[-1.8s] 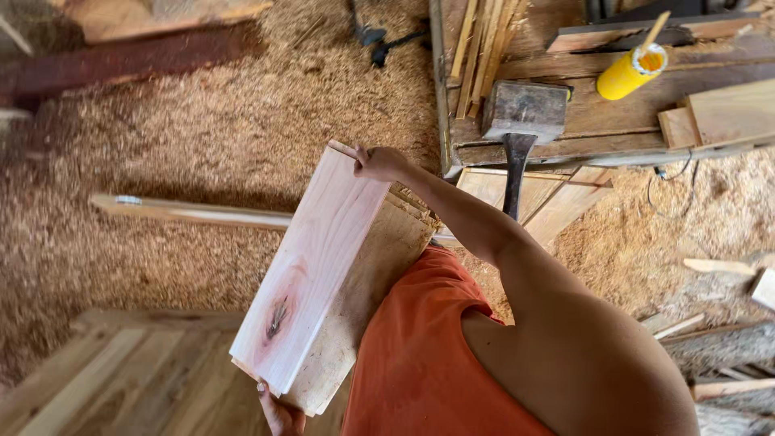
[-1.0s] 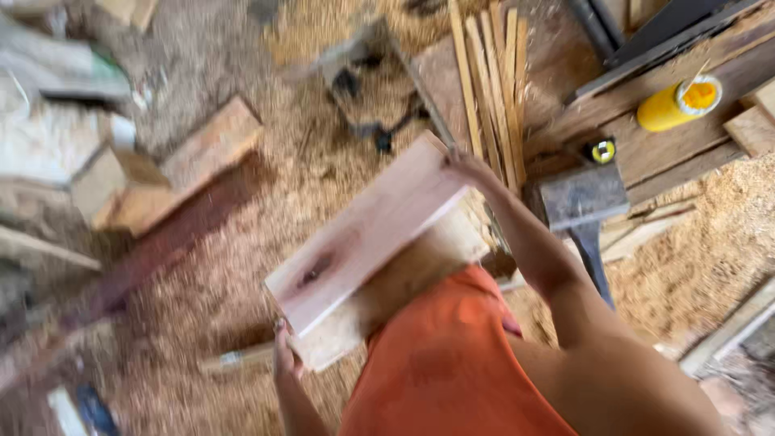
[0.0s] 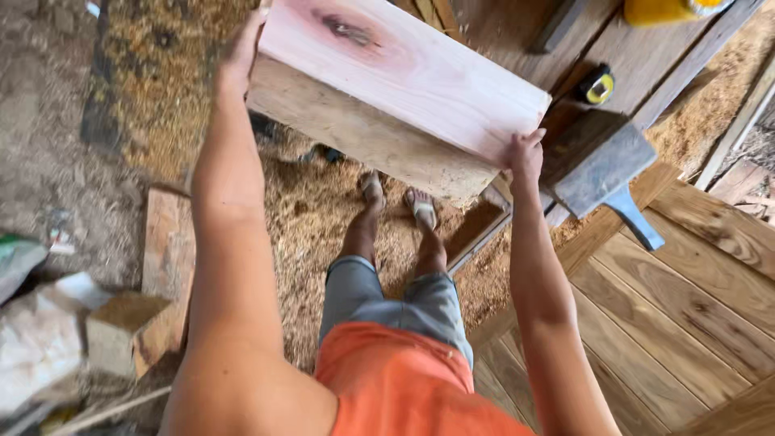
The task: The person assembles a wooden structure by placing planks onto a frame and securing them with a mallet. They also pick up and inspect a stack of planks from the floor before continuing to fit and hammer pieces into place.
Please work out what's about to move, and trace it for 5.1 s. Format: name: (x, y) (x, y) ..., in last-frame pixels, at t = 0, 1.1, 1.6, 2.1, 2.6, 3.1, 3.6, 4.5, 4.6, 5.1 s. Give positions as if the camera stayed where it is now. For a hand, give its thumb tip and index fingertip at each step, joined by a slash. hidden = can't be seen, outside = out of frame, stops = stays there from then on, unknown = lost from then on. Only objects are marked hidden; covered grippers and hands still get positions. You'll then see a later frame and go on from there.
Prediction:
pinkish plank with dark knot: (400, 67) (442, 9) outside (289, 170) (195, 390) outside outside outside (100, 416) (225, 378)
stack of short tan planks: (363, 133) (405, 101) stops
left hand: (259, 18)/(260, 25) (292, 247)/(291, 248) (293, 264)/(297, 266) (222, 222)/(267, 219) (161, 384)/(181, 364) outside/(193, 435) outside (92, 414)/(101, 383) (123, 370)/(137, 342) (243, 328)/(256, 316)
right hand: (517, 122)/(533, 123) (536, 51)/(521, 46) (516, 16)/(517, 11) (434, 227)/(430, 189) (352, 355)/(332, 321) (356, 372)/(340, 353) (338, 402)/(329, 370) outside/(237, 427) outside/(236, 433) outside

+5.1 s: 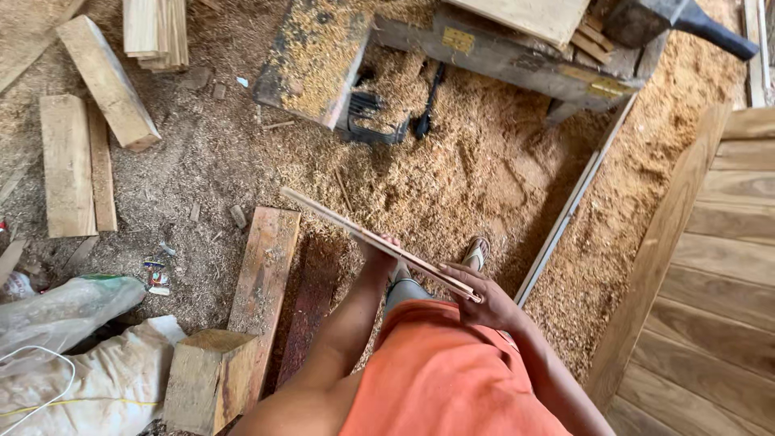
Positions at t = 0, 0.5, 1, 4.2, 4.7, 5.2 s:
pinkish plank with dark knot: (381, 245) (519, 278) (597, 343) (693, 157) (692, 152) (697, 149)
left hand: (385, 223)/(391, 229) (382, 265)/(375, 277) (468, 251)/(457, 254) unknown
right hand: (459, 300)/(443, 268) (530, 323)/(542, 298) (601, 374)/(614, 362) (693, 178)/(701, 173) (683, 164)/(694, 161) (675, 151)/(695, 145)

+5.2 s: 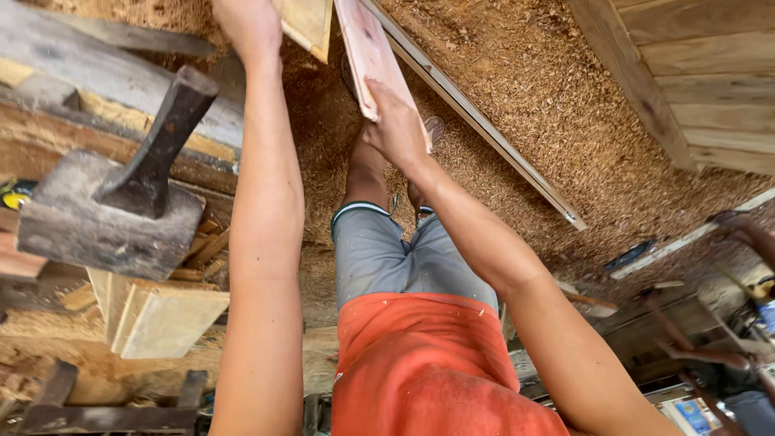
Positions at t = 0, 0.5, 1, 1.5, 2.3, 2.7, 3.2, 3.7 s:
pinkish plank with dark knot: (373, 55) (366, 48) (359, 34) (353, 16) (345, 58) (342, 57) (337, 58) (345, 46)
left hand: outside outside outside (317, 35)/(280, 36) (316, 93)/(317, 96) (308, 97)/(304, 107) (287, 93)/(293, 109) (293, 91)/(303, 110)
right hand: (372, 124)/(367, 75) (356, 103)/(347, 55) (336, 80)/(333, 28) (370, 86)/(357, 44) (360, 78)/(377, 64) (356, 78)/(373, 61) (347, 86)/(370, 75) (378, 86)/(372, 97)

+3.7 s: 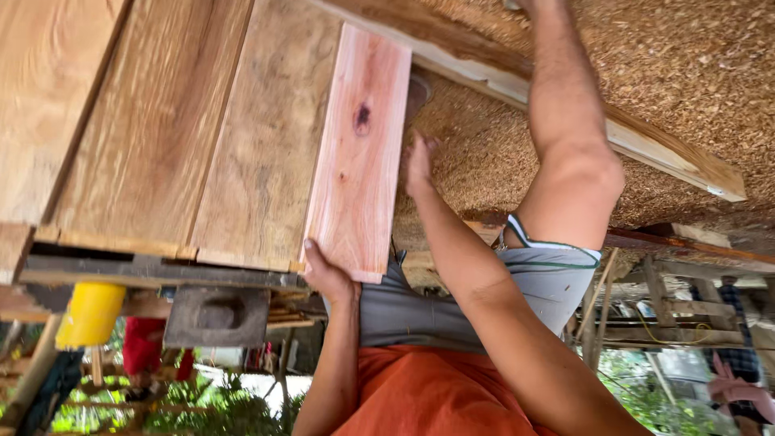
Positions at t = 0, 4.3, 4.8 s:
large dark wooden mallet: (218, 316) (323, 394) (338, 332)
right hand: (415, 134)/(413, 136) (340, 306)/(305, 296) (356, 268)/(319, 257)

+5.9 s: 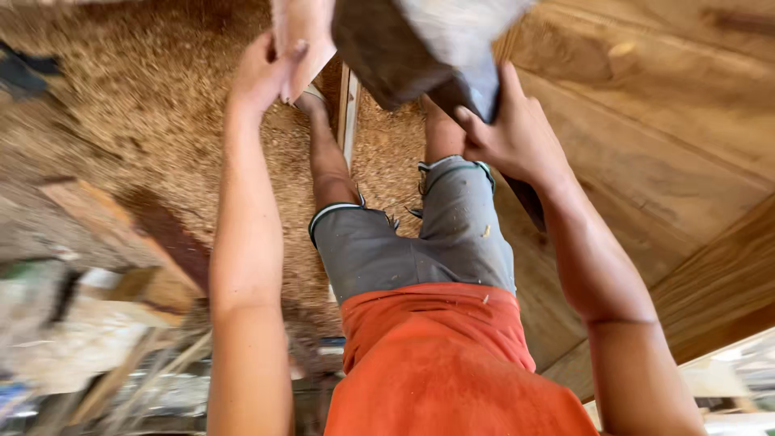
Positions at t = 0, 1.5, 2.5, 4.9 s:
pinkish plank with dark knot: (305, 36) (249, 4) (341, 19) (341, 19)
large dark wooden mallet: (430, 48) (521, 177) (462, 56) outside
left hand: (303, 46)/(282, 32) outside (386, 187)/(382, 177) unknown
right hand: (458, 118)/(491, 78) (508, 216)/(516, 224) (466, 149)/(483, 132) (239, 104)/(234, 65)

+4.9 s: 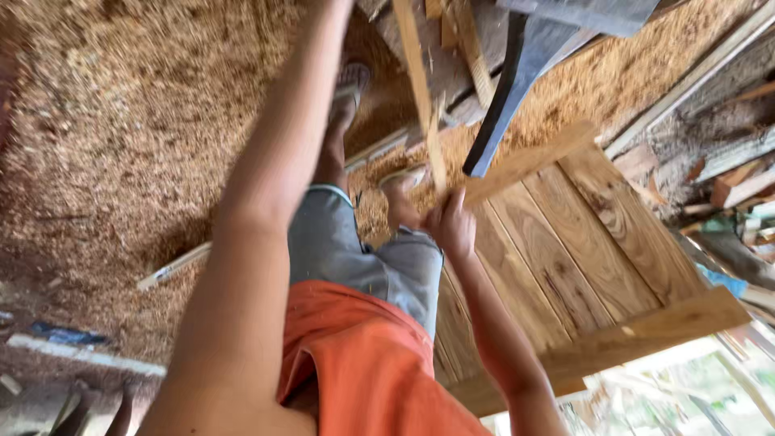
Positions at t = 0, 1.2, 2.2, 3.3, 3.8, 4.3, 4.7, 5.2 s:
thin wooden strip: (419, 91) (385, 238) (456, 247) (449, 235) (449, 228) (447, 217) stops
right hand: (437, 207)/(456, 194) (435, 144)/(448, 129) (477, 219)/(469, 209) (442, 292)/(438, 291) (445, 280)/(446, 283) (439, 257)/(442, 264) (437, 263)/(438, 261) (439, 266)/(441, 266)

